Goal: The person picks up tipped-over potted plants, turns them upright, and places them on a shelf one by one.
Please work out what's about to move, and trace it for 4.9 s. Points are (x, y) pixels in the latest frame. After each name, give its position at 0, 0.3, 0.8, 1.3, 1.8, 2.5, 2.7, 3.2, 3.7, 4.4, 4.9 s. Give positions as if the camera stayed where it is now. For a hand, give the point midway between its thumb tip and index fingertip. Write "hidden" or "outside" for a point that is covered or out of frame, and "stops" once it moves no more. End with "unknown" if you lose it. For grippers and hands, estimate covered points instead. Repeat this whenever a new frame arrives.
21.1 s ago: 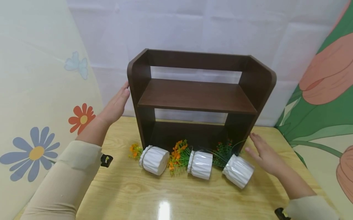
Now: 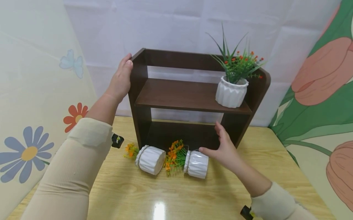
right hand: (202, 134) (197, 141) (189, 152) (186, 158) (183, 160) (183, 162) (183, 162) (183, 163) (185, 161) (187, 159) (186, 157)

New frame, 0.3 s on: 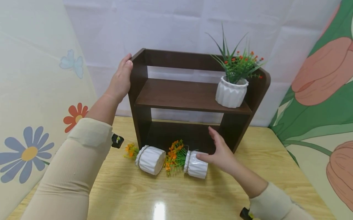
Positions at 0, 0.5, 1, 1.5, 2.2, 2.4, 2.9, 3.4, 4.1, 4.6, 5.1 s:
white pot with orange and yellow flowers: (191, 163) (191, 163) (191, 163) (191, 163) (191, 163) (191, 163) (191, 163) (192, 162) (193, 159) (190, 157) (188, 155)
right hand: (197, 141) (189, 152) (186, 158) (183, 160) (183, 162) (183, 162) (183, 163) (184, 161) (187, 159) (186, 157) (183, 155)

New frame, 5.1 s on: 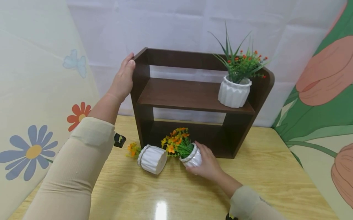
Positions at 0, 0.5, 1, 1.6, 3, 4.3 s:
white pot with orange and yellow flowers: (190, 155) (193, 155) (196, 158) (197, 159) hidden (197, 159)
right hand: (185, 155) (189, 156) (193, 158) (194, 161) unknown

